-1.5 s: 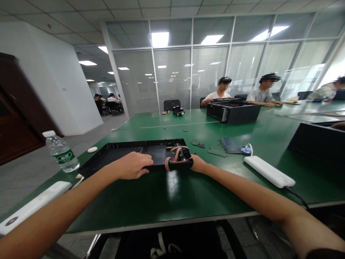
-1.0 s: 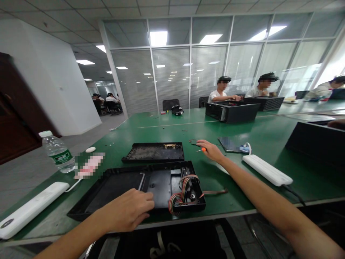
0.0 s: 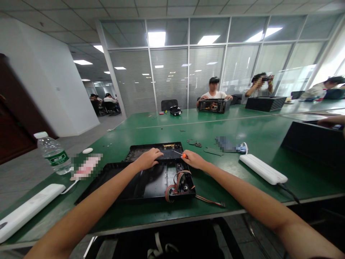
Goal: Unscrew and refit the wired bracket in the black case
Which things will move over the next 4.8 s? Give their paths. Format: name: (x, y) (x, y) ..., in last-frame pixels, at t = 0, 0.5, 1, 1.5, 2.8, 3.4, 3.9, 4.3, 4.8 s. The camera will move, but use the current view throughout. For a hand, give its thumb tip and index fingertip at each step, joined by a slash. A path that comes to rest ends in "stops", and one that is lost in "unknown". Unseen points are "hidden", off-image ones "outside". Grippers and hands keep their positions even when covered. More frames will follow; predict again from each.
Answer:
orange-handled screwdriver: (183, 155) (183, 153) (193, 147) (191, 148) (189, 152) (183, 154) (180, 154) (183, 155) (197, 141)
left hand: (158, 163)/(163, 158) (164, 161)/(165, 161) (177, 162)/(180, 162) (177, 162)/(179, 163) (177, 165)/(179, 164) (176, 166)/(179, 165) (177, 166)/(178, 166) (177, 165)/(179, 165) (164, 168)/(163, 168)
right hand: (182, 158)/(183, 158) (182, 156)/(182, 157) (189, 150)/(192, 150) (189, 150)/(192, 152) (195, 143)/(195, 145) (183, 142)/(189, 145) (177, 146)/(182, 145) (184, 145)/(191, 148) (206, 138)/(206, 143)

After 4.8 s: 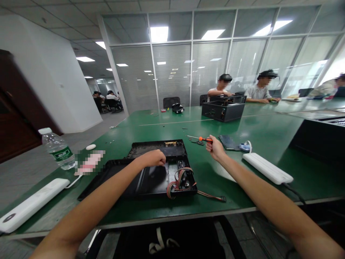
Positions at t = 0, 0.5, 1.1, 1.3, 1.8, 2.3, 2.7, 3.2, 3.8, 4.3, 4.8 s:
orange-handled screwdriver: (200, 139) (203, 130) (190, 207) (185, 188) (190, 157) (190, 154) (184, 158) (197, 145) (197, 144) (193, 140) (194, 152)
black case panel with ribbon wires: (142, 178) (142, 178) (141, 184) (141, 177) (148, 148) stops
black case panel with gold strip: (157, 149) (157, 149) (155, 148) (152, 143) (145, 169) (148, 176) (149, 179) stops
left hand: (166, 165)/(165, 166) (158, 155)/(156, 156) (157, 157)/(157, 155) (155, 152)/(153, 150) (148, 187)/(144, 187) (157, 170)/(156, 155) (160, 169)/(162, 153) (182, 166)/(183, 169) (185, 163)/(186, 165) (184, 164)/(185, 166) (183, 164)/(187, 156)
right hand: (210, 136)/(209, 141) (199, 142)/(199, 142) (190, 198)/(193, 195) (188, 183)/(189, 181) (192, 155)/(187, 151) (188, 157)/(184, 150) (183, 161)/(181, 155) (192, 146)/(190, 146) (194, 145)/(192, 146) (195, 148)/(195, 144) (201, 140)/(201, 143)

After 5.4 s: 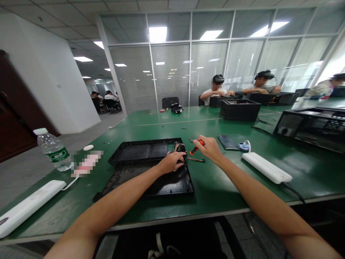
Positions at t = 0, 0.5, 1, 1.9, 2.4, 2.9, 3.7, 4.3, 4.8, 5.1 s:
orange-handled screwdriver: (192, 153) (185, 153) (187, 163) (191, 187) (187, 194) (187, 174) (189, 151) (184, 156) (183, 156) (190, 147)
black case panel with ribbon wires: (147, 150) (147, 150) (147, 150) (147, 150) (145, 148) (137, 160) (134, 181) stops
black case panel with gold strip: (148, 179) (148, 179) (148, 179) (148, 179) (144, 177) (147, 166) (152, 150) stops
left hand: (183, 166)/(187, 156) (183, 166)/(185, 156) (184, 165)/(186, 160) (154, 158)/(154, 157) (152, 157)/(154, 154) (145, 181)/(146, 179) (155, 161)/(155, 155) (159, 163)/(161, 163) (164, 157)/(165, 157) (175, 159)/(176, 160)
right hand: (195, 141)/(198, 145) (183, 142)/(190, 142) unknown

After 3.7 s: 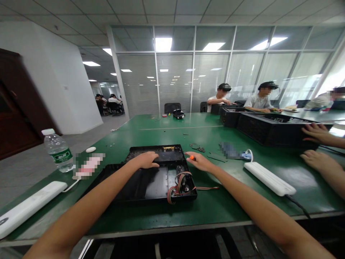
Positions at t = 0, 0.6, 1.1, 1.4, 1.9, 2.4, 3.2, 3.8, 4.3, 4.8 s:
orange-handled screwdriver: (191, 158) (186, 162) (186, 162) (193, 154) (194, 150) (196, 155) (184, 155) (181, 155) (201, 145) (194, 141)
left hand: (159, 165)/(158, 160) (162, 168)/(164, 168) (167, 162)/(168, 162) (178, 165)/(179, 165) (179, 169)/(180, 170) (177, 170)/(182, 165) (178, 170)/(182, 164) (177, 171)/(182, 160) (177, 168)/(182, 164) (166, 168)/(169, 167)
right hand: (189, 159)/(185, 155) (183, 164)/(182, 162) (182, 164)/(182, 163) (188, 156)/(187, 156) (189, 153)/(191, 156) (203, 147)/(202, 150) (185, 146)/(187, 146) (178, 147)/(183, 147) (210, 140)/(209, 145) (203, 142)/(202, 145)

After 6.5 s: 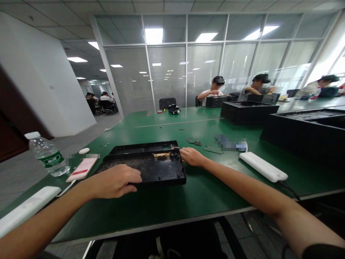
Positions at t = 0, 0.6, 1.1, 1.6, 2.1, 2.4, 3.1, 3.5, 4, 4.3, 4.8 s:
orange-handled screwdriver: (179, 168) (182, 152) (181, 153) (185, 148) (188, 148) (189, 147) (189, 147) (189, 144) (187, 146) (193, 152) (189, 156)
black case panel with gold strip: (140, 166) (139, 187) stops
left hand: (137, 191)/(135, 193) (143, 210)/(142, 212) (163, 168)/(160, 159) (172, 173)/(175, 163) (178, 174)/(179, 173) (175, 172)/(177, 174) (179, 169)/(181, 169) (178, 168)/(178, 169) (178, 170)/(178, 171) (177, 170)/(180, 167) (176, 170)/(180, 160)
right hand: (180, 162)/(180, 160) (183, 157)/(181, 156) (181, 158)/(181, 158) (184, 153)/(183, 152) (188, 152)/(186, 150) (188, 151)/(187, 150) (188, 151)/(187, 151) (189, 149)/(189, 147) (190, 153)/(190, 149) (198, 144)/(197, 146) (195, 146)/(196, 151)

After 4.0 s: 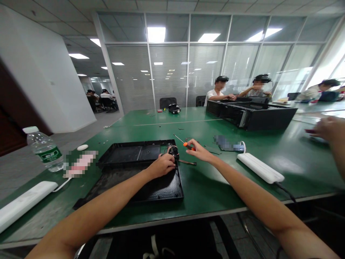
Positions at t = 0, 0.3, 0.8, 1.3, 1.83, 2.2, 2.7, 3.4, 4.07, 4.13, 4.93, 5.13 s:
orange-handled screwdriver: (185, 144) (191, 151) (187, 154) (186, 155) (176, 155) (172, 155) (176, 154) (189, 141) (177, 203) (177, 210) (186, 166) (187, 159)
black case panel with ribbon wires: (140, 153) (140, 153) (140, 153) (140, 153) (140, 153) (140, 153) (140, 153) (140, 153) (140, 153) (139, 152) (131, 157) (128, 174)
black case panel with gold strip: (136, 184) (136, 184) (136, 184) (136, 184) (136, 184) (136, 184) (136, 184) (136, 184) (136, 184) (134, 184) (142, 156) (145, 147)
left hand: (175, 168)/(175, 169) (174, 168)/(177, 165) (173, 168)/(177, 158) (173, 168)/(177, 162) (172, 169)/(175, 161) (172, 169)/(173, 163) (171, 169)/(176, 159) (174, 174)/(175, 176) (146, 159)/(144, 160) (146, 160)/(145, 160) (140, 174)/(142, 173) (137, 194)/(138, 195)
right hand: (187, 151)/(188, 148) (196, 142)/(195, 144) (193, 145)/(193, 149) (192, 145)/(193, 150) (174, 145)/(179, 146) (165, 143)/(176, 143) (177, 150)/(180, 147) (197, 136)/(197, 142) (180, 202)/(174, 194) (180, 208)/(175, 202) unknown

